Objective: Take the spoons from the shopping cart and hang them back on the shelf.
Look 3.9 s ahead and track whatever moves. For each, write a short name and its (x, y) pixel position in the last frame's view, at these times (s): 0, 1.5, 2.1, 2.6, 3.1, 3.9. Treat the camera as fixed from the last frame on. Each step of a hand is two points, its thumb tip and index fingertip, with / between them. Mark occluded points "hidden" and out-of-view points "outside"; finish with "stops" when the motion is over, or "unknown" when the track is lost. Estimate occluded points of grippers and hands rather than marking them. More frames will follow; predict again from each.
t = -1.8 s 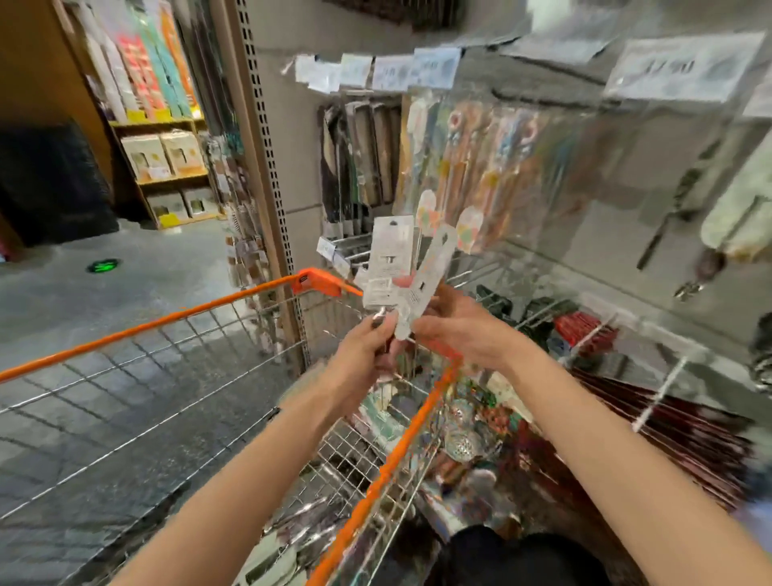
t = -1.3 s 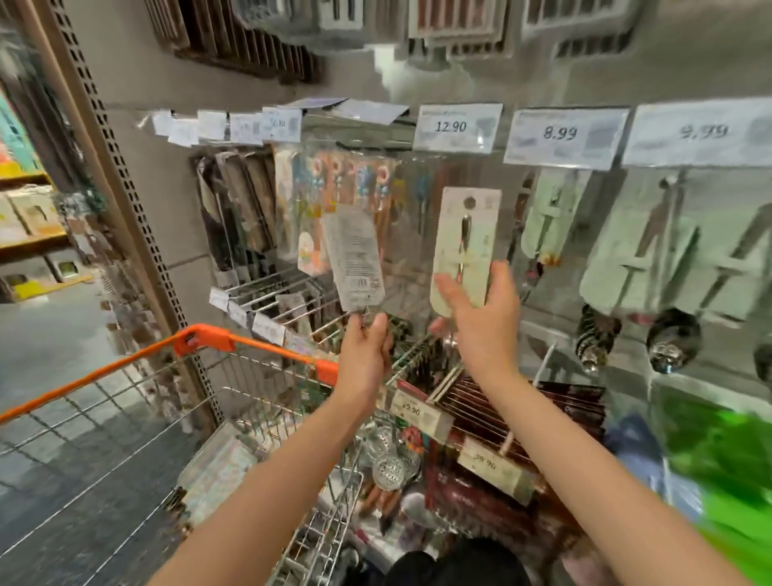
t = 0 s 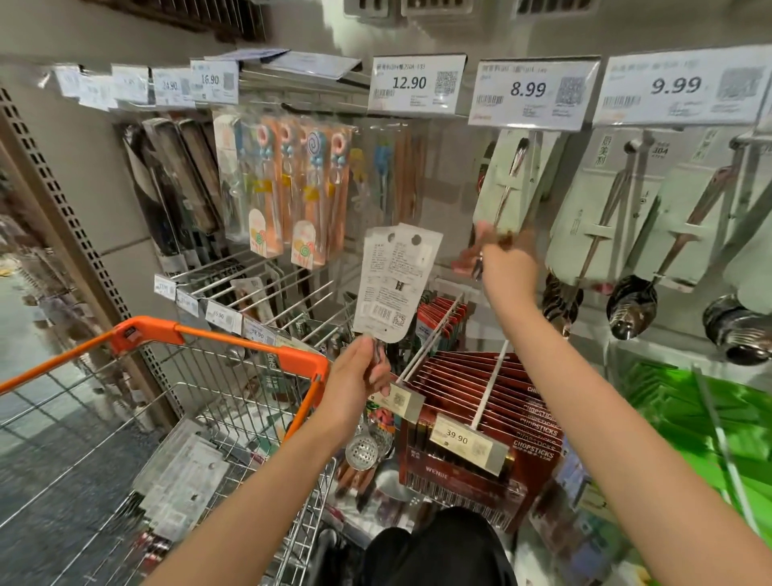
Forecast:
fork on pale green card: (399, 285) (428, 261) (500, 194) (515, 186) (515, 186) hidden
fork on pale green card: hidden (376, 278) (390, 285) (410, 291) (418, 282) (492, 198)
fork on pale green card: hidden (353, 275) (369, 276) (383, 278) stops
left hand: (368, 336)/(381, 363) (370, 329)/(386, 342) (370, 330)/(396, 354) (382, 333)/(403, 355) (375, 328)/(405, 350) (367, 327)/(398, 358)
right hand: (481, 224)/(480, 234) (429, 287)/(431, 298) (516, 208)/(516, 227) (461, 282)/(467, 293) (411, 304)/(400, 324) (505, 202)/(499, 247)

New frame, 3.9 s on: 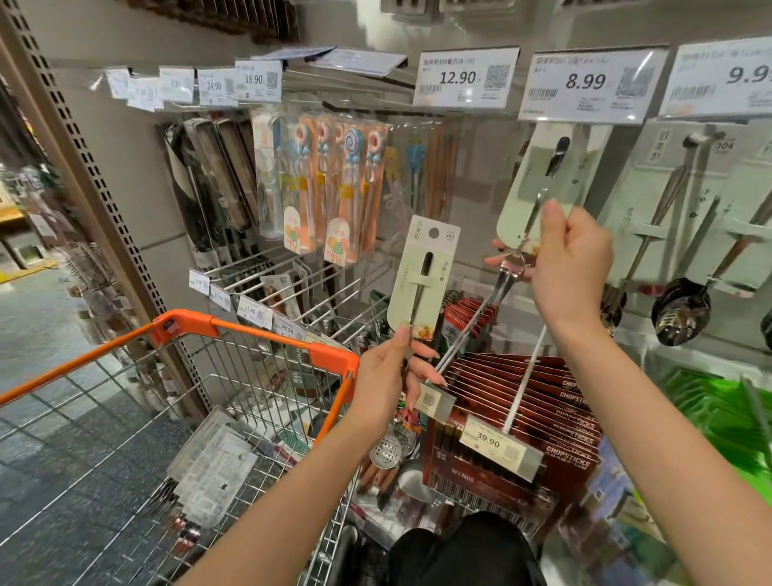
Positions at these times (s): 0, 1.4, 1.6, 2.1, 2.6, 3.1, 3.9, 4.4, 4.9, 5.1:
fork on pale green card: (539, 196) (572, 179) hidden hidden hidden hidden hidden hidden hidden hidden
fork on pale green card: (422, 282) (509, 220) (532, 192) (547, 190) (553, 190) (553, 175) hidden hidden hidden hidden
left hand: (403, 325)/(433, 357) (399, 326)/(435, 342) (402, 328)/(434, 343) (400, 329)/(437, 353) (386, 323)/(432, 349) (393, 325)/(433, 349) (209, 414)/(220, 413) (170, 538)/(170, 532) (198, 542)/(168, 524) (204, 530)/(169, 520)
right hand: (552, 200)/(544, 246) (492, 255)/(480, 264) (521, 218)/(513, 244) (546, 206)/(543, 243) (550, 213)/(542, 242) (538, 214)/(534, 241) (245, 346)/(249, 368) (177, 439)/(190, 441) (229, 464)/(238, 466) (235, 476)/(239, 472)

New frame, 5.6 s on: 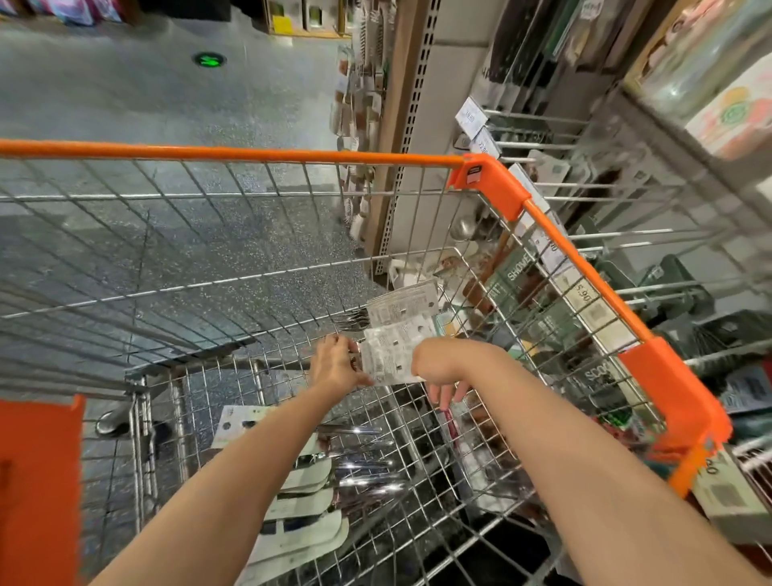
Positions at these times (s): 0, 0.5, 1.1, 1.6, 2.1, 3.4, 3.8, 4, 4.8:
left hand: (377, 378)/(357, 352) (381, 381)/(363, 359) (369, 355)/(365, 346) (401, 320)/(399, 329) (484, 331)/(519, 346) outside outside outside outside
right hand: (420, 367)/(419, 358) (412, 366)/(411, 358) (425, 358)/(423, 352) (399, 318)/(427, 299) (538, 227)/(492, 230) outside unknown

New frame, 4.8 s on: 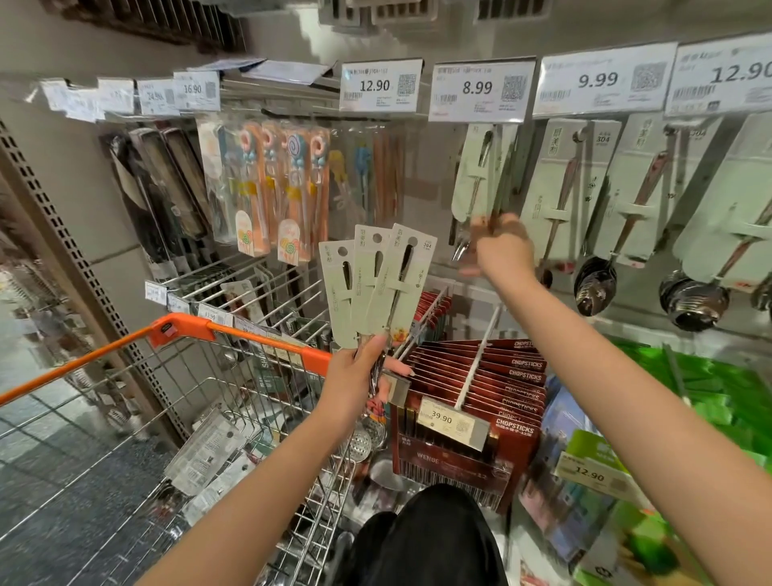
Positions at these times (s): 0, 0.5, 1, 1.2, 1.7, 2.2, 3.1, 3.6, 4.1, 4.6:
fork on pale green card: (398, 285) (399, 284) (437, 205) (458, 178) (471, 183) (482, 173) hidden hidden hidden hidden
fork on pale green card: (370, 280) (371, 281) (369, 279) (370, 279) (373, 278) (377, 277) (446, 192) (454, 180) (475, 177) (477, 174)
fork on pale green card: (343, 294) (342, 295) (334, 292) (334, 292) (336, 292) (337, 291) (352, 295) (350, 294) (350, 294) (371, 299)
left hand: (384, 330)/(410, 353) (382, 333)/(401, 343) (375, 324)/(398, 338) (377, 324)/(398, 335) (378, 327)/(401, 337) (381, 325)/(402, 339) (379, 330)/(408, 352) (379, 330)/(409, 351) (379, 331)/(405, 351) (410, 353)/(403, 389)
right hand: (478, 225)/(476, 234) (395, 312)/(394, 330) (454, 238)/(449, 255) (474, 195)/(469, 216) (487, 202)/(481, 225) (426, 303)/(423, 314) (456, 206)/(466, 245) (458, 176)/(465, 215) (492, 178)/(485, 206) (414, 283)/(391, 318)

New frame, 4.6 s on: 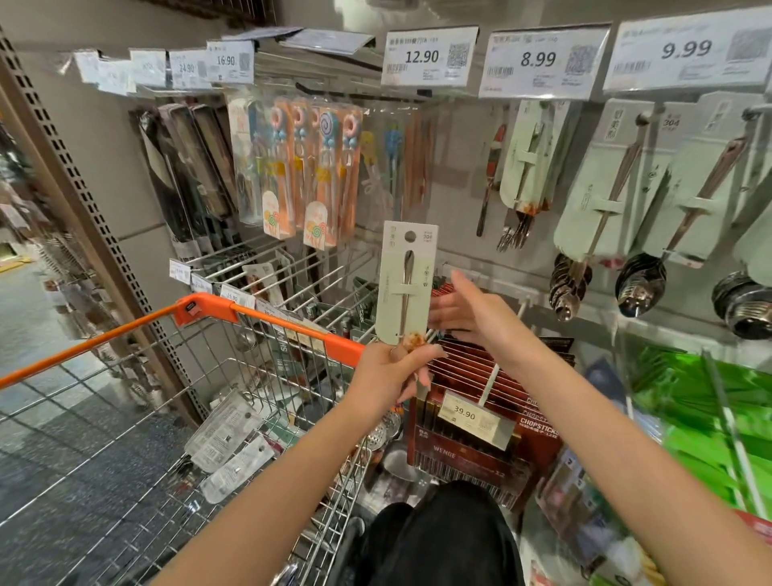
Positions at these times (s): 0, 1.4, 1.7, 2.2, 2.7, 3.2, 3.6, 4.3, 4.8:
fork on pale green card: (405, 288) (522, 160) (514, 164) stops
left hand: (440, 346)/(432, 383) (418, 337)/(431, 335) (336, 316)/(351, 315) (206, 412)/(223, 410) (198, 509)/(194, 505) (213, 506)/(192, 493) (204, 500)/(198, 496) (219, 493)/(202, 474) (208, 490)/(201, 482)
right hand: (448, 273)/(421, 309) (508, 234)/(503, 238) (450, 293)/(435, 312) (252, 336)/(249, 348) (233, 424)/(244, 424) (250, 438)/(256, 434) (238, 445)/(249, 440) (232, 447)/(246, 442) (230, 447)/(245, 443)

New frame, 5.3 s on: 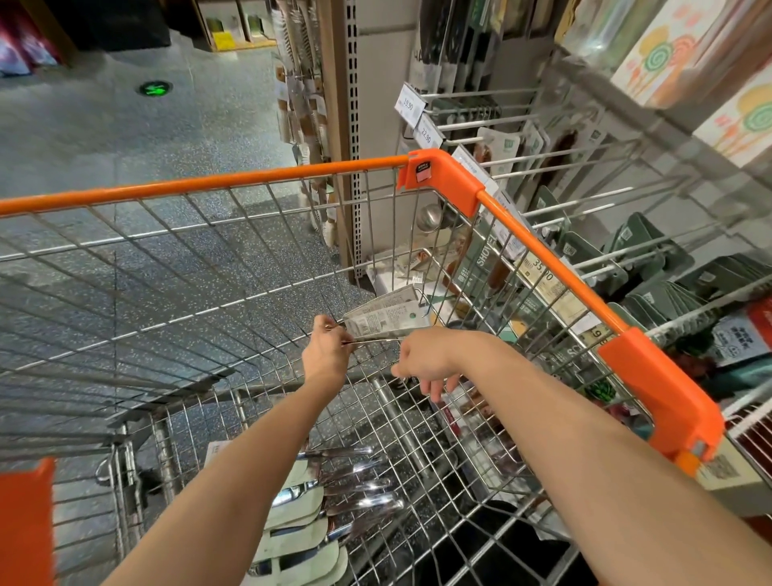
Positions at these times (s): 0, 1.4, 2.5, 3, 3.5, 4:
bunch of carded forks: (384, 318) (382, 340) (426, 326) outside hidden hidden
left hand: (356, 345)/(348, 337) (342, 346)/(346, 326) (393, 363)/(397, 351) (581, 374)/(548, 293) outside outside
right hand: (392, 367)/(406, 370) (394, 361)/(406, 361) (418, 276)/(450, 257) outside unknown

